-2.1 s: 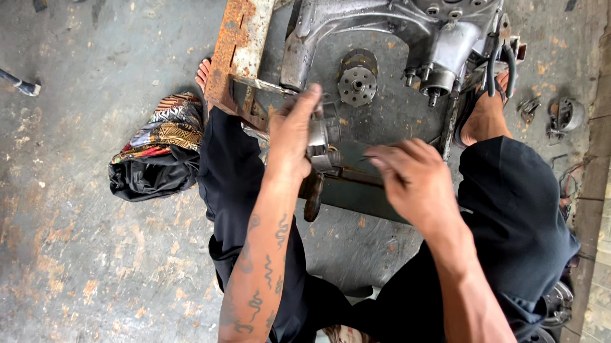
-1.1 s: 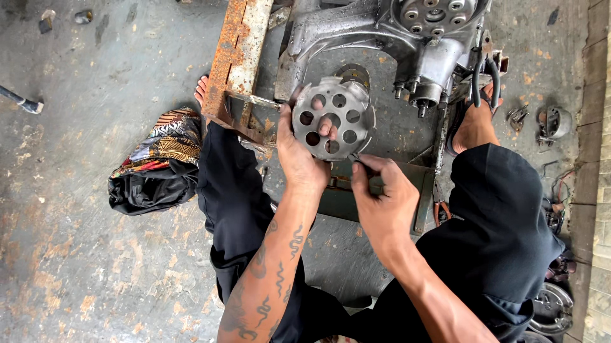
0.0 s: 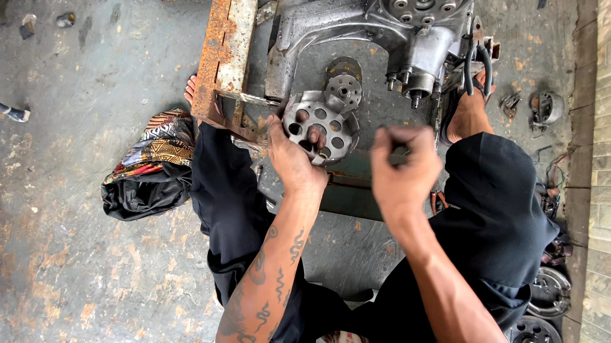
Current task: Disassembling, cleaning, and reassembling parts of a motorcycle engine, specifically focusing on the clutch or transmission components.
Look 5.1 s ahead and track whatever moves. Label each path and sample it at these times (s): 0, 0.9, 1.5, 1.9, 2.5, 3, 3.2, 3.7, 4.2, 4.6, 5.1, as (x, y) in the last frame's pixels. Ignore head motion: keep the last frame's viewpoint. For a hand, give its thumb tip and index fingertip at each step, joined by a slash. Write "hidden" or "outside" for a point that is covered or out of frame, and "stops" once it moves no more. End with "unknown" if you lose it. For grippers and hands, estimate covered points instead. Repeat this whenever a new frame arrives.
perforated metal clutch basket: (320, 128) (326, 126) (326, 131) (335, 134) (341, 132) (345, 142) (336, 143) (341, 152) (344, 170) stops
small folded piece of sandpaper: (398, 152) (377, 141) (428, 117) (366, 139) (372, 146) (368, 143) (382, 140) (366, 166) hidden hidden hidden
left hand: (274, 117)/(289, 103) (274, 105)/(299, 87) (280, 106)/(305, 91) (296, 113)/(323, 96) (295, 113)/(324, 96) (341, 133)/(348, 82) (316, 117)/(341, 87) (350, 126)/(360, 98) (357, 132)/(370, 119) (361, 129)/(373, 121) (360, 128)/(371, 122)
right hand: (383, 133)/(389, 133) (390, 141)/(389, 139) (428, 124)/(434, 132) (378, 139)/(372, 132) (379, 149)/(374, 149) (369, 145)/(362, 141) (385, 143)/(383, 139) (363, 177)/(357, 174) (370, 177)/(356, 175) (374, 176)/(361, 175) (372, 179)/(359, 180)

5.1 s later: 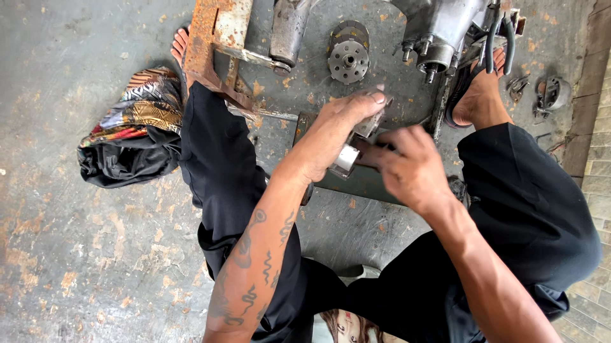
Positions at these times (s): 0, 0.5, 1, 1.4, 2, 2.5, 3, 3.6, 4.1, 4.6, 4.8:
perforated metal clutch basket: (359, 136) (360, 119) (363, 122) (345, 123) (336, 114) (336, 98) (350, 101) (351, 96) (386, 99) (362, 90) (370, 97)
small folded piece of sandpaper: hidden (386, 138) (374, 131) (375, 139) (376, 150) (380, 150) (352, 154) (373, 155) (377, 122) (378, 113) (378, 115)
left hand: (387, 92)/(392, 89) (376, 78)/(389, 68) (376, 86)/(392, 68) (367, 82)/(372, 68) (344, 73)/(361, 59) (335, 78)/(352, 23) (339, 105)/(371, 21) (325, 95)/(358, 12) (364, 80)/(388, 81) (352, 79)/(372, 50) (362, 88)/(386, 47)
right hand: (382, 152)/(368, 153) (396, 144)/(383, 132) (376, 147)/(369, 140) (382, 156)/(374, 153) (401, 150)/(380, 145) (395, 154)/(384, 143) (379, 163)/(369, 155) (386, 154)/(373, 148) (381, 122)/(369, 122) (387, 108)/(375, 104) (373, 132)/(364, 128)

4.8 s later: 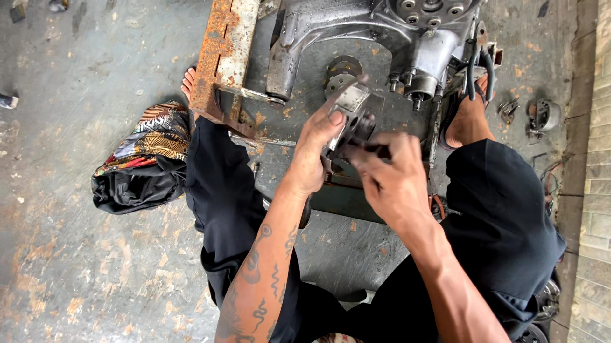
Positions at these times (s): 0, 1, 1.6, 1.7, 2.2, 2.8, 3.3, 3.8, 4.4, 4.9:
perforated metal clutch basket: (351, 127) (356, 126) (342, 127) (342, 126) (359, 134) (338, 128) (337, 125) (354, 128) (355, 127) (369, 148)
small folded piece of sandpaper: (363, 141) (366, 147) (341, 163) (334, 167) (364, 153) (351, 159) (340, 166) (390, 139) (396, 139) (400, 139)
left hand: (341, 120)/(365, 83) (341, 133)/(367, 70) (314, 129)/(353, 68) (312, 129)/(351, 67) (333, 124)/(360, 69) (315, 97)/(346, 71) (318, 111)/(348, 68) (326, 68)/(355, 76) (331, 94)/(365, 80) (375, 119)/(352, 109)
right hand: (360, 157)/(351, 153) (371, 146)/(362, 147) (359, 166)/(348, 155) (347, 172)/(336, 163) (375, 152)/(360, 156) (368, 155)/(357, 149) (355, 168)/(344, 160) (408, 139)/(401, 131) (343, 159)/(340, 151) (408, 143)/(392, 144)

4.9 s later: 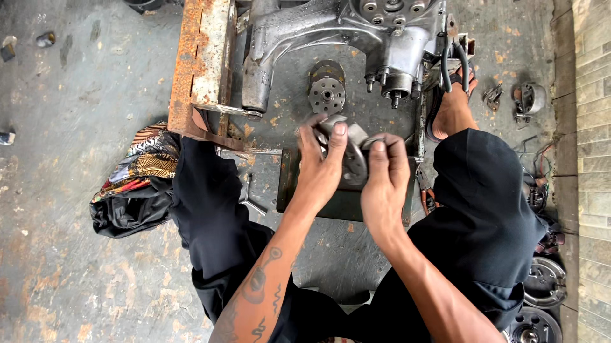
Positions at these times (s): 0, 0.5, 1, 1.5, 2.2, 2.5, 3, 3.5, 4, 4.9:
perforated metal clutch basket: (344, 152) (372, 162) (364, 158) (379, 191) (353, 201) (357, 230) (353, 181) stops
small folded piece of sandpaper: (373, 140) (419, 125) (413, 136) (434, 167) (398, 196) (390, 190) (381, 181) (370, 174) (370, 172) (339, 101)
brass ring washer: hidden hidden hidden hidden hidden (305, 161) (305, 161) (305, 161) (304, 160) (331, 94)
left hand: (343, 124)/(325, 115) (354, 138)/(353, 146) (345, 131)/(352, 148) (352, 211)/(358, 185) (320, 224)/(318, 201) (319, 262)/(326, 225) (341, 207)/(335, 177) (338, 201)/(327, 169) (306, 162)/(297, 158) (325, 92)/(327, 90)
right hand: (380, 144)/(366, 145) (424, 128)/(415, 132) (418, 141)/(406, 140) (441, 172)/(428, 172) (406, 202)/(393, 196) (412, 221)/(405, 215) (387, 186)/(378, 186) (372, 176)/(370, 177) (369, 171)/(372, 174) (337, 94)/(335, 96)

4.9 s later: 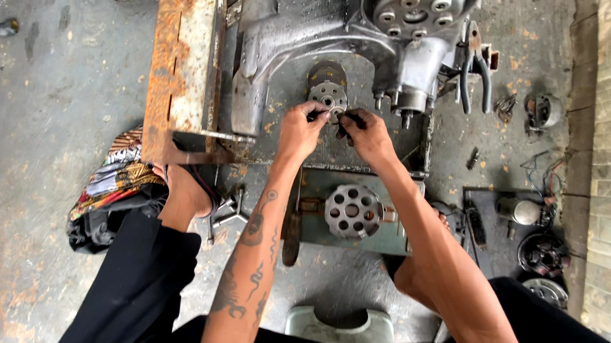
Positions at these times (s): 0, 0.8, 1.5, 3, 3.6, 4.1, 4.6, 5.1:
small folded piece of sandpaper: (345, 126) hidden hidden (349, 113) (372, 142) (403, 179) (400, 198) (416, 189)
brass ring washer: (335, 115) (327, 102) stops
left hand: (329, 116)/(331, 113) (321, 101)/(322, 101) (321, 100)/(323, 96) (318, 115)/(307, 86) (301, 111)/(285, 99) (348, 194)/(336, 186) (334, 205)/(330, 203) (335, 201)/(346, 212)
right hand: (343, 119)/(340, 120) (336, 103)/(336, 104) (334, 100)/(335, 102) (338, 121)/(344, 122) (346, 131)/(352, 132) (404, 180)/(400, 175) (397, 200)/(393, 200) (413, 190)/(406, 189)

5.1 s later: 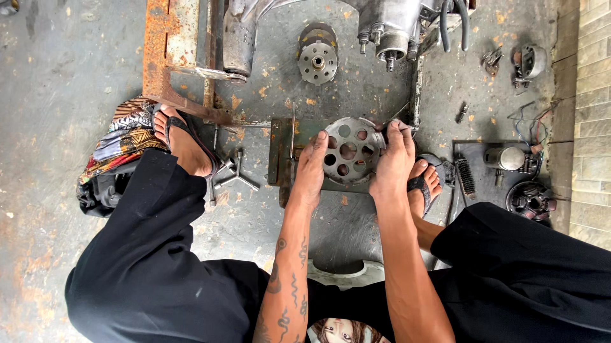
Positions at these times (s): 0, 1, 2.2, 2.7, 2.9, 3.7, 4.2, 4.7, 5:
perforated metal clutch basket: (350, 151) (335, 137) (315, 163) (312, 139) (315, 139) (313, 143) (301, 141) (305, 148) (304, 142)
small folded piece of sandpaper: (399, 125) (356, 137) (397, 152) (392, 139) (358, 150) (312, 162) (306, 168) (393, 136) (357, 145)
left hand: (320, 133)/(332, 147) (322, 139)/(313, 128) (270, 147)/(285, 133) (269, 141)/(273, 128) (287, 138)/(278, 131) (288, 144)/(285, 139) (270, 138)/(272, 141) (267, 138)/(267, 136) (280, 142)/(271, 131)
right hand: (396, 126)/(389, 126) (355, 141)/(355, 131) (403, 155)/(399, 154) (394, 148)/(407, 134) (363, 163)/(362, 143) (311, 159)/(307, 147) (318, 159)/(310, 162) (398, 137)/(383, 163) (362, 149)/(352, 142)

